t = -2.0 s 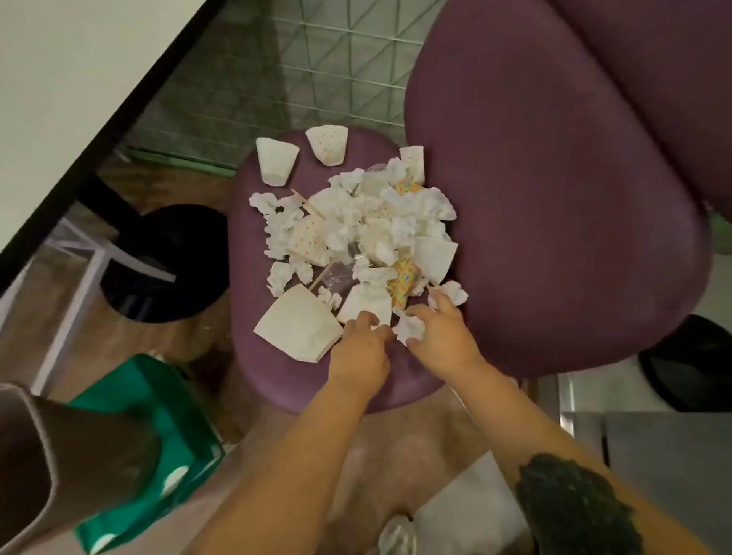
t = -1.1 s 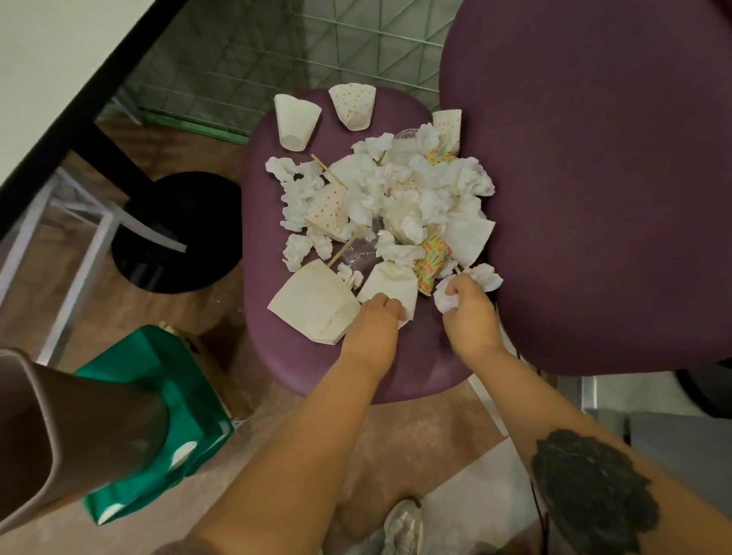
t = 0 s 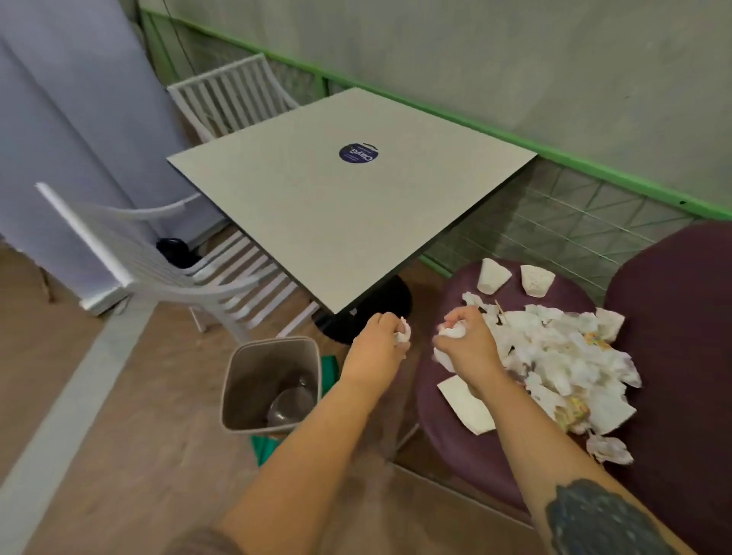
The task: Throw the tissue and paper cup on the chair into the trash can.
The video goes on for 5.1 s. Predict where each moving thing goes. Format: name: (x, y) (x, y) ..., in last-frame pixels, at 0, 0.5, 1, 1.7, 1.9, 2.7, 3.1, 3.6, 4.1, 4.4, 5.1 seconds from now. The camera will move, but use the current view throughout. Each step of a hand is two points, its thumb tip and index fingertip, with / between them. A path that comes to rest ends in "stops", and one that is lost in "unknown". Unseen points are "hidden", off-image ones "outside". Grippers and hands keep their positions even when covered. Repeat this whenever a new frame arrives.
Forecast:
small white tissue wad: (403, 332) (235, 353) (216, 408) hidden hidden hidden hidden hidden hidden hidden hidden
crumpled white tissue: (452, 332) (276, 347) (231, 411) hidden hidden hidden hidden hidden hidden hidden hidden
crumpled white tissue ball: (610, 450) (610, 450) (610, 450) (610, 450) (610, 450) (610, 450) (595, 446) (579, 447) (622, 414) (643, 378) (541, 306)
twisted white tissue: (540, 392) (540, 392) (540, 392) (540, 392) (540, 392) (540, 392) (553, 403) (552, 407) (583, 368) (612, 337) (508, 264)
left hand: (405, 338)/(400, 328) (242, 359)/(239, 344) (234, 353)/(233, 329) (368, 338)/(373, 324) (440, 357)/(444, 338) (553, 404)/(562, 383) (547, 399)/(553, 389) (546, 390)/(554, 386) (562, 366)/(579, 359) (598, 334)/(609, 330) (499, 248)/(516, 249)
right hand: (434, 340)/(443, 323) (270, 364)/(273, 334) (247, 368)/(268, 317) (372, 344)/(374, 331) (447, 365)/(447, 350) (613, 461)/(612, 432) (592, 454)/(592, 429) (596, 451)/(598, 435) (632, 418)/(630, 410) (655, 379)/(629, 364) (534, 321)/(537, 289)

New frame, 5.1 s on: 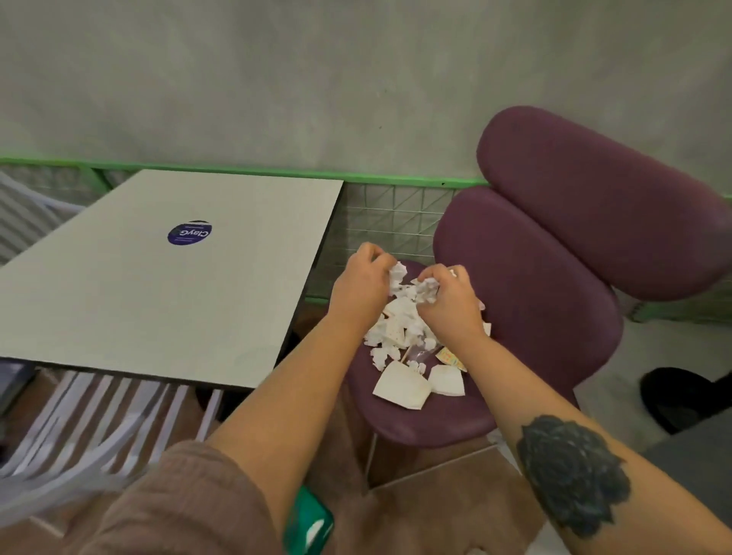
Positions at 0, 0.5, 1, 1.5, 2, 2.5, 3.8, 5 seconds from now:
crumpled white tissue ball: (427, 291) (286, 399) (189, 490) outside hidden hidden hidden hidden
twisted white tissue: (396, 275) (260, 392) (167, 481) outside hidden hidden hidden hidden
polka-dot paper cup: (395, 330) (395, 330) (395, 330) (395, 330) (395, 330) (395, 330) (397, 322) (416, 285)
small crumpled white tissue: hidden hidden hidden hidden hidden hidden (433, 325) (442, 286)
left hand: (381, 266)/(390, 261) (254, 373)/(267, 363) (161, 464)/(175, 431) (178, 442)/(186, 415) (291, 402)/(291, 371) (418, 352)/(411, 326) (407, 331)/(399, 308) (414, 293)/(410, 274)
right hand: (427, 303)/(417, 281) (286, 397)/(286, 379) (182, 525)/(202, 430) (190, 482)/(215, 405) (291, 437)/(317, 372) (443, 378)/(452, 334) (430, 337)/(432, 316) (451, 289)/(442, 285)

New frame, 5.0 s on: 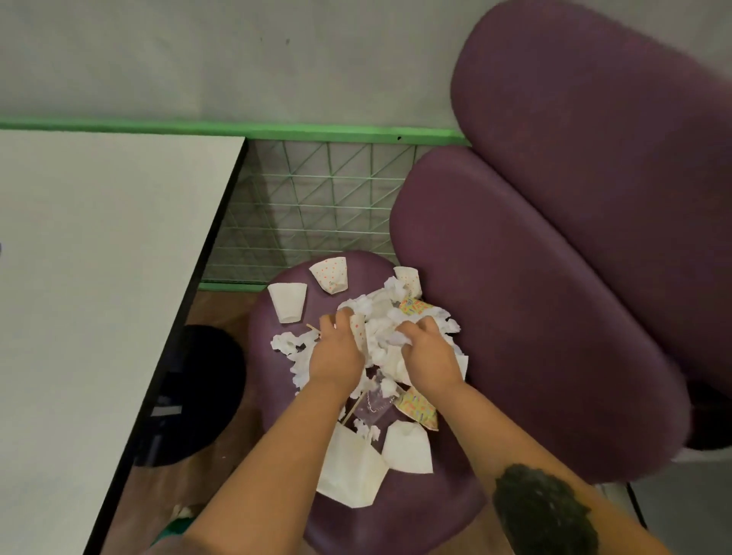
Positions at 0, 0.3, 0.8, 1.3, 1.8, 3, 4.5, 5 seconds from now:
polka-dot paper cup: (357, 332) (368, 325) (304, 514) outside hidden outside hidden hidden
small crumpled white tissue: (397, 338) (421, 343) (401, 483) outside outside hidden hidden hidden
left hand: (353, 348)/(347, 314) (371, 349)/(357, 297) (323, 494)/(286, 414) outside outside outside (350, 371)/(352, 335) (393, 390)/(374, 358)
right hand: (411, 344)/(398, 333) (437, 352)/(430, 346) (404, 501)/(412, 479) outside outside outside (422, 391)/(424, 352) (422, 375)/(407, 356)

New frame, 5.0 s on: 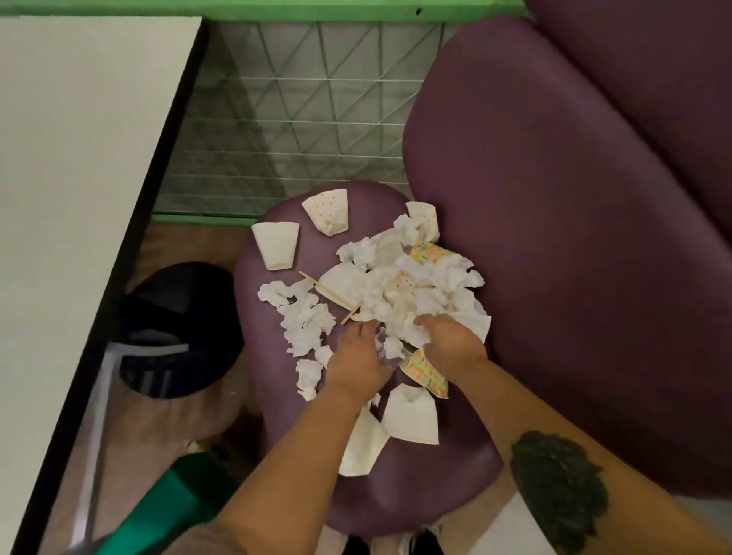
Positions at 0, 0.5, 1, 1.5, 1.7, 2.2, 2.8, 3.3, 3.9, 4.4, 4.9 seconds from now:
clear plastic cup: (384, 352) (390, 360) (387, 347) (393, 359) (386, 354) (375, 342) (332, 366) outside outside outside hidden
white tissue scrap: (421, 333) (409, 328) (413, 323) (410, 328) (411, 327) (414, 321) (383, 367) outside outside outside hidden
left hand: (395, 359)/(375, 320) (389, 366)/(371, 337) (406, 351)/(377, 333) (402, 370)/(377, 346) (403, 374)/(375, 349) (382, 365)/(358, 338) (326, 420)/(301, 378) outside outside outside outside
right hand: (431, 341)/(414, 317) (420, 335)/(408, 310) (417, 329)/(412, 298) (415, 335)/(410, 307) (418, 335)/(412, 306) (422, 329)/(416, 295) (388, 381)/(387, 355) outside/(290, 531) outside outside outside

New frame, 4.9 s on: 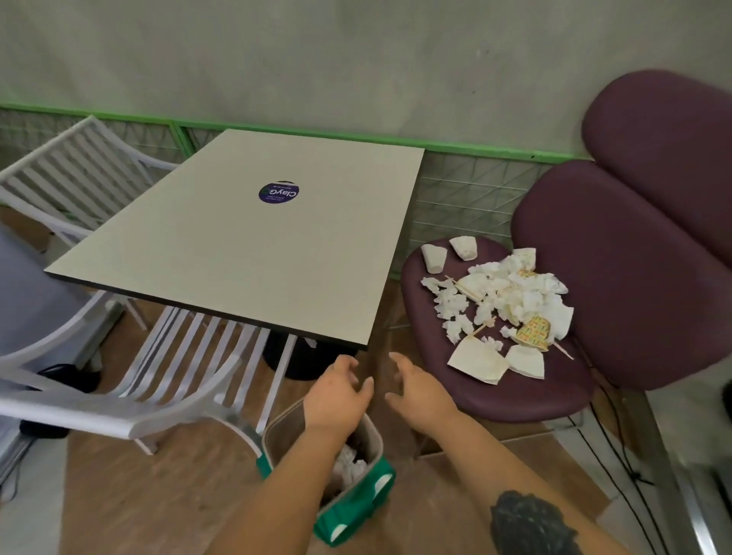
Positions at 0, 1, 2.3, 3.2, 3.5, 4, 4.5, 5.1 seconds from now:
colorful patterned paper cup: (533, 332) (533, 332) (528, 334) (536, 309) (536, 279) (509, 255) (439, 304) (354, 394)
white tissue with wooden stick: (484, 315) (484, 315) (494, 316) (500, 287) (510, 260) (490, 237) (416, 298) (316, 406)
left hand: (371, 373)/(356, 358) (519, 306)/(504, 285) (490, 323)/(491, 307) (495, 289)/(495, 286) (507, 262)/(505, 259) (489, 244)/(482, 239) (415, 306)/(407, 300) (317, 414)/(309, 407)
right hand: (385, 392)/(392, 347) (549, 318)/(552, 291) (529, 336)/(543, 311) (544, 299)/(552, 286) (549, 269)/(558, 256) (519, 251)/(536, 232) (440, 310)/(458, 279) (353, 407)/(362, 369)

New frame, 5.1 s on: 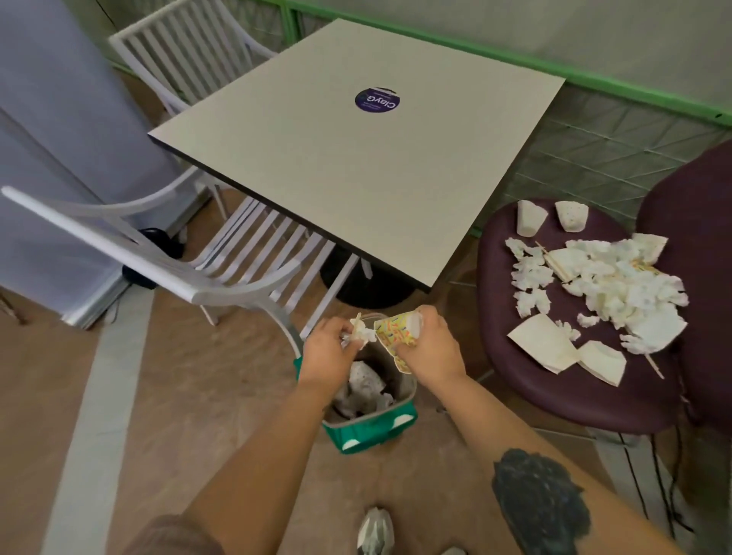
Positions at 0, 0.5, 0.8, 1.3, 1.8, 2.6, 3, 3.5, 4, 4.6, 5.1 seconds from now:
colorful patterned paper cup: (398, 333) (381, 377) (381, 377) (381, 377) (381, 377) (381, 377) (381, 377) (381, 377) (381, 377) (381, 377) hidden
white tissue with wooden stick: (360, 332) (361, 376) (361, 376) hidden hidden hidden hidden hidden hidden hidden hidden
crumpled white tissue piece: (524, 303) (524, 303) (524, 303) (524, 303) (524, 303) (527, 306) (527, 308) (541, 276) (536, 239) (367, 274) (347, 355)
narrow white tissue piece: (541, 300) (541, 300) (541, 300) (541, 300) (541, 300) (539, 301) (535, 303) (555, 280) (548, 245) (383, 278) (359, 357)
left hand: (359, 340)/(352, 330) (358, 329)/(347, 311) (384, 313)/(380, 295) (466, 288)/(466, 275) (530, 293)/(535, 273) (523, 310)/(531, 295) (521, 303)/(524, 301) (532, 277)/(536, 274) (529, 241)/(531, 235) (360, 282)/(361, 274) (340, 363)/(342, 356)
right hand: (397, 344)/(416, 311) (391, 352)/(411, 300) (410, 339)/(435, 289) (479, 324)/(515, 283) (557, 318)/(577, 291) (551, 308)/(539, 290) (548, 305)/(541, 300) (564, 285)/(564, 279) (548, 251)/(541, 231) (374, 281)/(375, 262) (357, 363)/(356, 344)

